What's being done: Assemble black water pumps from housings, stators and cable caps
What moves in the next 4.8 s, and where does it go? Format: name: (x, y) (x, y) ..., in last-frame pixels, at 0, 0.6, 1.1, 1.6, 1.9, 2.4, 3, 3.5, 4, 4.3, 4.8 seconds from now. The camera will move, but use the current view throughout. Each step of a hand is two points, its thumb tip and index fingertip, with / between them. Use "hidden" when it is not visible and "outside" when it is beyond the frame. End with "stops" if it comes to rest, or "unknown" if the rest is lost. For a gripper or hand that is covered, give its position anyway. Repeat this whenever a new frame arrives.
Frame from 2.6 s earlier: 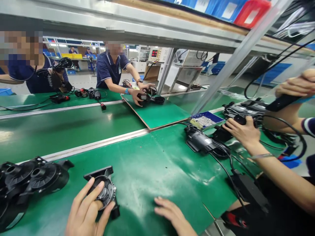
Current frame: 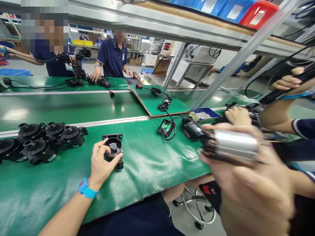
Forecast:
black pump housing: (113, 148) (120, 155) (122, 155) (124, 149) (122, 151) (125, 154) (130, 159) (127, 163) (127, 166) (123, 162) (128, 161)
copper-wound stator: (231, 146) (125, 150) (125, 153) (123, 149) (122, 152) (125, 154) hidden hidden hidden hidden hidden
black end cap with cable: (192, 129) (166, 151) (161, 156) (158, 160) (150, 158) (141, 137) (135, 140) (133, 146) (132, 149) (134, 150) (134, 150)
left hand: (119, 152)/(111, 153) (132, 163)/(107, 141) (132, 162)/(107, 139) (132, 159)/(104, 135) (129, 160)/(114, 139) (130, 161)/(128, 158) (134, 166)/(137, 152) (132, 166)/(134, 159) (132, 168)/(132, 163) (130, 169)/(132, 165) (114, 150)/(118, 146)
right hand: (213, 159)/(204, 128) (117, 158)/(130, 144) (121, 169)/(130, 142) (168, 185)/(145, 137) (151, 179)/(140, 137) (147, 136)/(139, 127) (134, 142)/(133, 132) (137, 149)/(128, 138) (137, 156)/(126, 143) (136, 163)/(126, 140) (133, 163)/(131, 141)

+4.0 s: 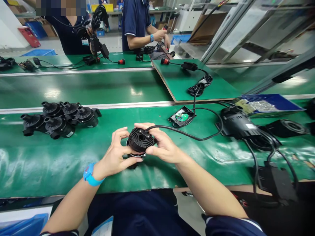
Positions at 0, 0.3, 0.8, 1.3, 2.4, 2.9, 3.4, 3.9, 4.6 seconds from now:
black pump housing: (135, 156) (131, 151) (135, 152) (144, 149) (141, 146) (132, 131) (131, 132) (137, 131) (180, 128)
black end cap with cable: (141, 140) (143, 143) (144, 141) (144, 148) (151, 145) (142, 141) (140, 140) (144, 140) (187, 138)
coiled black power cable: (200, 86) (200, 86) (200, 86) (200, 86) (200, 86) (200, 86) hidden hidden (261, 119)
left hand: (140, 158)/(141, 154) (137, 160)/(140, 156) (119, 139)/(125, 135) (148, 160)/(149, 132) (138, 151)/(150, 136) (129, 137)/(131, 124) (135, 141)/(129, 123) (138, 140)/(134, 122) (183, 141)/(182, 118)
right hand: (145, 151)/(135, 132) (144, 158)/(136, 129) (141, 156)/(142, 130) (138, 162)/(147, 117) (154, 176)/(157, 141) (202, 89)/(214, 85) unknown

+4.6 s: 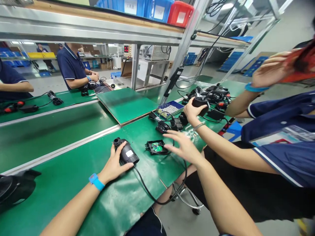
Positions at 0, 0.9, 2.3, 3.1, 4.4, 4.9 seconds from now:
black pump housing: (125, 152) (129, 145) (154, 143) (154, 143) (154, 143) (171, 136)
black end cap with cable: (132, 160) (135, 154) (177, 144) stops
black pump housing: (17, 189) (17, 189) (17, 189) (18, 190) (68, 175) (72, 173)
left hand: (132, 163)/(125, 142) (160, 172)/(161, 161) (145, 193)/(146, 174) (22, 193)/(28, 177) (82, 178)/(69, 176) (84, 177)/(69, 174)
right hand: (166, 144)/(163, 136) (186, 147)/(181, 145) (131, 164)/(126, 162) (99, 190)/(93, 182) (106, 171)/(102, 160) (157, 135)/(154, 130)

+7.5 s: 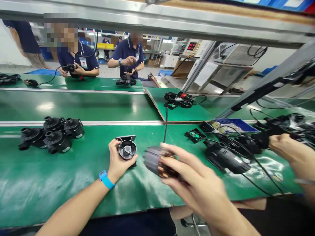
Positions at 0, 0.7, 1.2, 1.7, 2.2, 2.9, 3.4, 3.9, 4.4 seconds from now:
black pump housing: (127, 149) (127, 149) (124, 145) (129, 151) (132, 154) (132, 156) (134, 156) (134, 157) (140, 153)
copper-wound stator: (158, 161) (128, 147) (124, 145) (129, 151) (132, 153) (132, 158) hidden hidden hidden
black end cap with cable: hidden (142, 169) (139, 164) (150, 157) (149, 148) (140, 142) (137, 143) (135, 150) (136, 150)
left hand: (134, 155)/(121, 142) (135, 155)/(123, 143) (132, 151)/(118, 140) (137, 160)/(124, 144) (140, 165)/(132, 145) (139, 164)/(135, 156) (137, 165)/(135, 162) (118, 143)/(121, 135) (142, 156)/(139, 137)
right hand: (156, 172)/(151, 156) (129, 156)/(131, 141) (134, 197)/(126, 192) (165, 171)/(149, 145) (143, 170)/(141, 138) (139, 151)/(141, 135) (141, 154)/(135, 132) (141, 161)/(129, 140) (138, 167)/(140, 132)

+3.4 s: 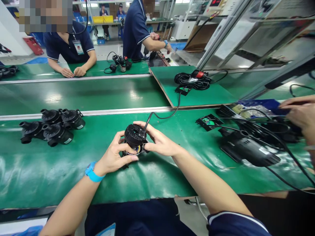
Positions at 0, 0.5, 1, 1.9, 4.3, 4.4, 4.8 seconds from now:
black pump housing: (133, 149) (131, 152) (139, 146) (140, 156) (120, 141) (121, 142) (116, 140)
black end cap with cable: (135, 136) (134, 143) (139, 141) (141, 152) (132, 149) (133, 151) (130, 154)
coiled black power cable: (192, 81) (192, 81) (192, 81) (192, 81) (248, 136) (235, 157) (203, 169)
left hand: (137, 158)/(136, 155) (112, 138)/(117, 127) (142, 149)/(139, 128) (138, 165)/(138, 145) (124, 155)/(135, 150) (123, 156)/(136, 150) (125, 171)/(135, 149)
right hand: (141, 148)/(134, 123) (140, 155)/(126, 132) (138, 160)/(139, 123) (136, 167)/(137, 128) (238, 143)/(237, 135) (235, 162)/(230, 157) (223, 201)/(210, 192)

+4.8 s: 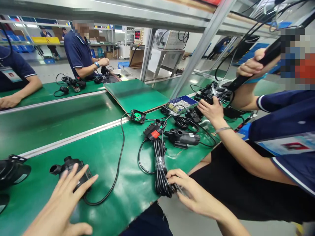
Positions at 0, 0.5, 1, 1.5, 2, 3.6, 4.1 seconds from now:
black pump housing: (74, 173) (74, 173) (74, 173) (74, 173) (73, 177) (142, 135) (136, 141)
black end cap with cable: (83, 186) (83, 186) (83, 186) (83, 186) (76, 200) (150, 145) (146, 146)
coiled black power cable: (161, 168) (163, 170) (141, 171) (130, 170) (119, 171) (153, 150) hidden
left hand: (93, 211)/(98, 179) (173, 198)/(165, 172) (127, 187)/(136, 177) (109, 182)/(121, 166) (87, 181)/(75, 162) (148, 138)/(133, 129) (108, 166)/(101, 151)
right hand: (179, 190)/(169, 187) (167, 128)/(162, 126) (166, 141)/(163, 133) (178, 152)/(175, 154) (172, 179)/(166, 173) (178, 159)/(179, 157) unknown

